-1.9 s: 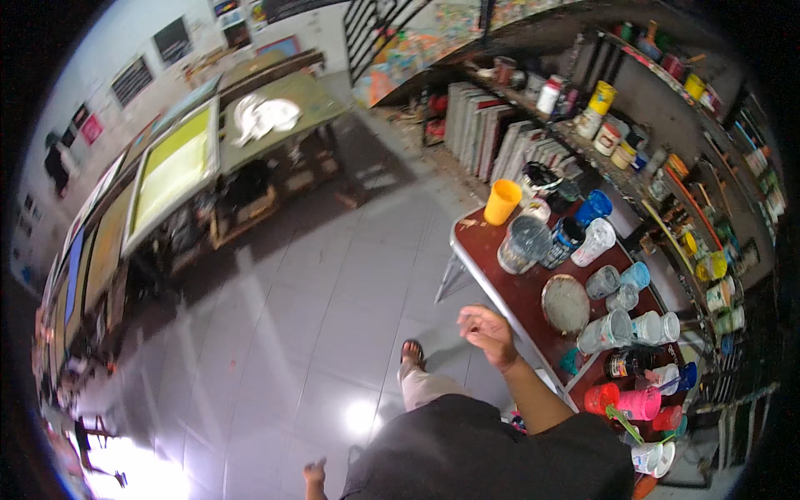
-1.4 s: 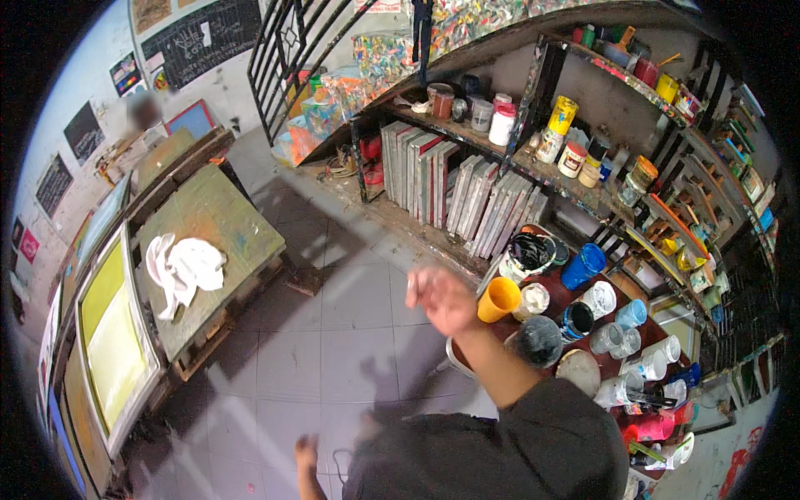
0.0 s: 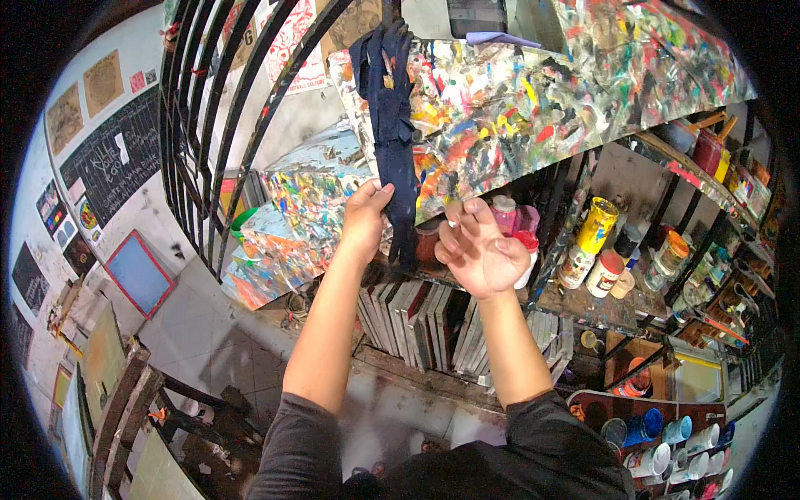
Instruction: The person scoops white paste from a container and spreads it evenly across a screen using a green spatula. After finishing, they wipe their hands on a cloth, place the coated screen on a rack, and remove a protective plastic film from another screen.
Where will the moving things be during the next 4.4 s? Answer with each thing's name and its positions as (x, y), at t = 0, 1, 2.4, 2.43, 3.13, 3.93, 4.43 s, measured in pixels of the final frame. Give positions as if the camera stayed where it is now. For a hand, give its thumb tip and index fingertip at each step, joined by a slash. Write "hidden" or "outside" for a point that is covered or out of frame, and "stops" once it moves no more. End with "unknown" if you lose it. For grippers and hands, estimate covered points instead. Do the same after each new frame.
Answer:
navy blue cloth rag: (391, 135) (401, 125) (378, 149) (379, 149) (357, 193) (384, 181) (400, 188)
left hand: (391, 182)/(398, 182) (402, 208)/(411, 197) (362, 212)/(374, 208) (363, 215)/(374, 210) (348, 222)/(348, 213) (382, 270)/(368, 240) (399, 266)/(398, 252)
right hand: (507, 245)/(472, 205) (468, 217)/(429, 167) (449, 260)/(417, 212) (445, 260)/(415, 217) (461, 281)/(424, 278) (434, 251)/(395, 229) (466, 250)/(411, 230)

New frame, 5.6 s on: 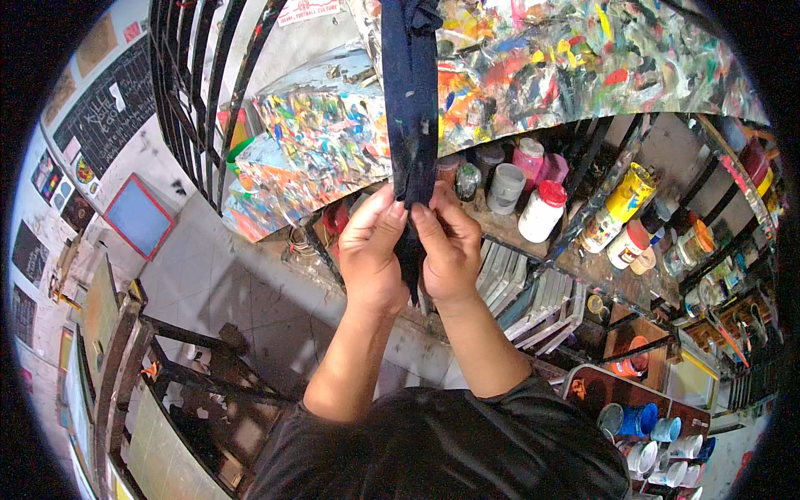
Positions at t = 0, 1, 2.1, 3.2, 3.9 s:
navy blue cloth rag: (411, 119) (388, 146) (405, 134) (367, 175) (413, 147)
left hand: (397, 207)/(402, 182) (366, 264)/(401, 188) (378, 304)/(414, 252) (294, 285)/(381, 199) (278, 289)/(347, 220)
right hand: (412, 211)/(410, 200) (418, 235)/(420, 226) (420, 190)/(422, 191) (398, 230)/(409, 235) (423, 191)/(423, 183)

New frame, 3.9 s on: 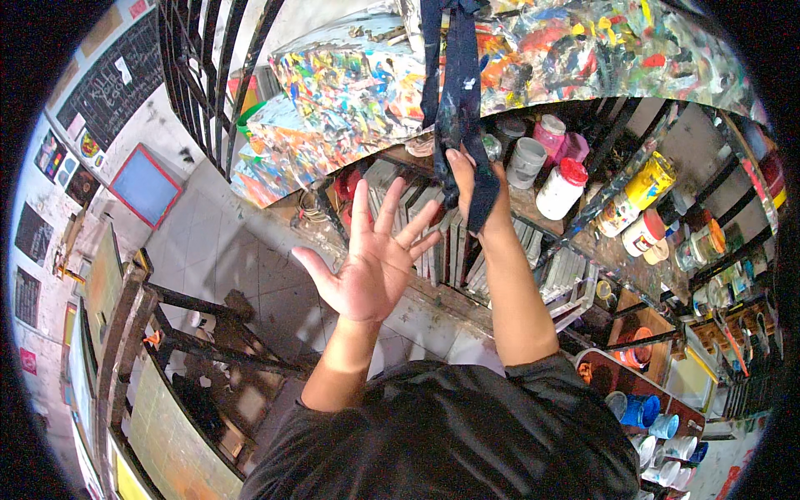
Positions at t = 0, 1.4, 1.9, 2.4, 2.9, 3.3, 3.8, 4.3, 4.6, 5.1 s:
navy blue cloth rag: (459, 94) (462, 110) (491, 100) (440, 71) (373, 126) hidden hidden hidden hidden hidden
left hand: (291, 247)/(369, 177) (394, 235)/(410, 206) (461, 233)/(464, 226) (460, 196)/(459, 202) (260, 376)/(251, 372) outside outside outside unknown
right hand: (449, 153)/(448, 145) (524, 192)/(452, 164) (472, 191)/(497, 153) (427, 237)/(450, 198) (330, 335)/(323, 334) (252, 467)/(252, 469) outside outside outside outside

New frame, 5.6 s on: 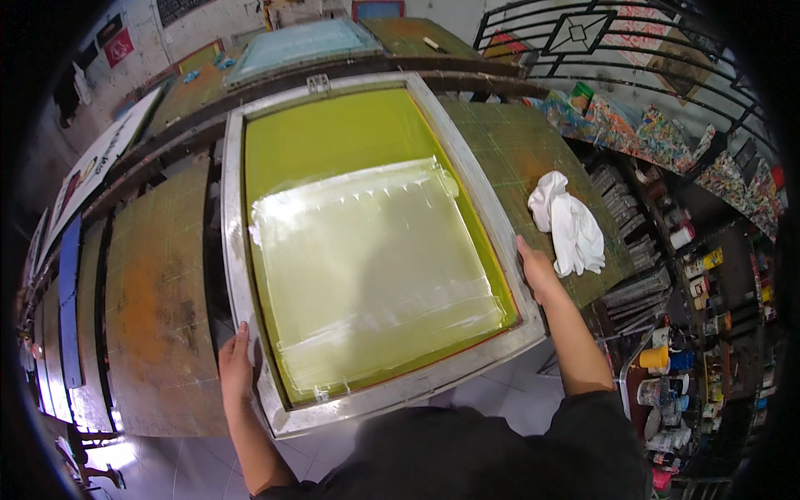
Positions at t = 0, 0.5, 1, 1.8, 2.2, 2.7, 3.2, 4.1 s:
yellow-green printing screen with metal frame: (369, 244) (457, 253) outside outside outside hidden hidden hidden
left hand: (242, 324)/(252, 334) (270, 320)/(287, 301) (589, 463)/(578, 455) outside outside outside unknown
right hand: (520, 236)/(513, 254) (600, 299)/(576, 320) outside unknown

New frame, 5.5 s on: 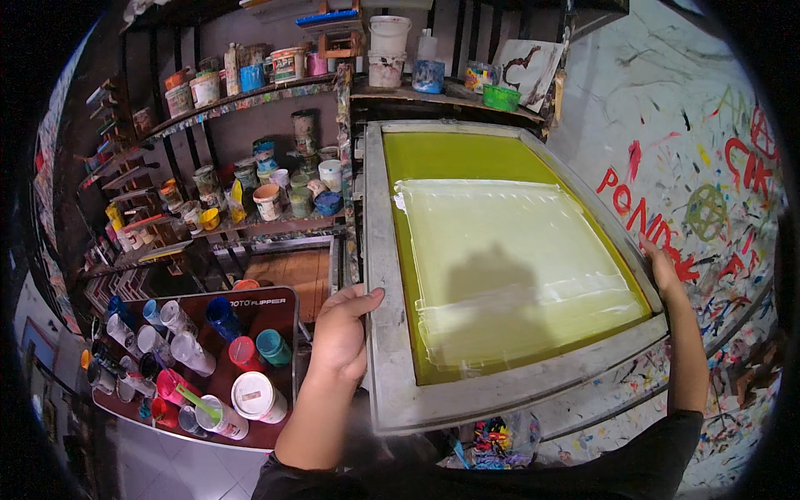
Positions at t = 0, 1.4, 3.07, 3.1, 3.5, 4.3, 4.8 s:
yellow-green printing screen with metal frame: (498, 244) (489, 201) (457, 163) (460, 164) (454, 157) (438, 145) (433, 146)
left hand: (374, 291)/(388, 285) (375, 206)/(383, 201) (362, 152)/(369, 156) (363, 152)/(370, 156) (352, 141)/(366, 157) (297, 222)/(312, 234) (320, 264)/(332, 273)
right hand: (644, 236)/(636, 249) (598, 198)/(603, 208) (553, 148)/(558, 157) (555, 148)/(562, 155) (510, 197)/(493, 179) (492, 159)/(473, 143) (480, 157)/(467, 139)

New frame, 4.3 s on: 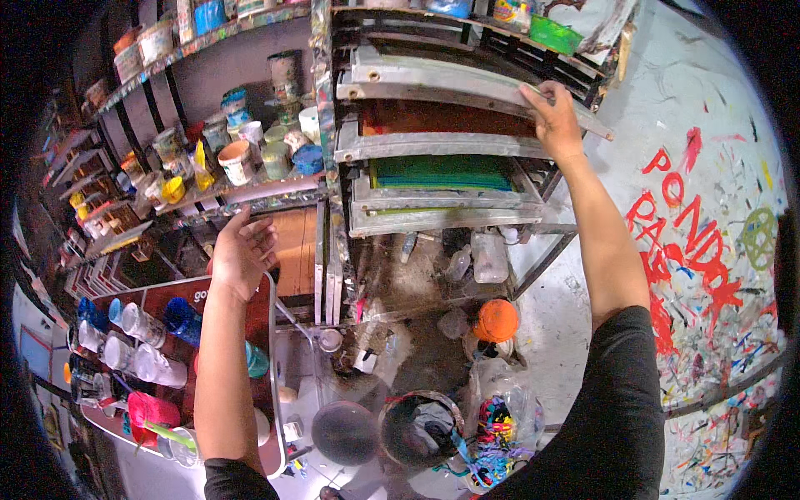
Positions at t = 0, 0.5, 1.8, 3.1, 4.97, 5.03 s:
left hand: (245, 204)/(271, 218) (288, 257)/(306, 266) outside/(251, 496) outside unknown
right hand: (540, 112)/(519, 85) (521, 106)/(507, 79) (420, 444)/(430, 441) outside (62, 408)/(63, 407) (62, 402)/(63, 401)

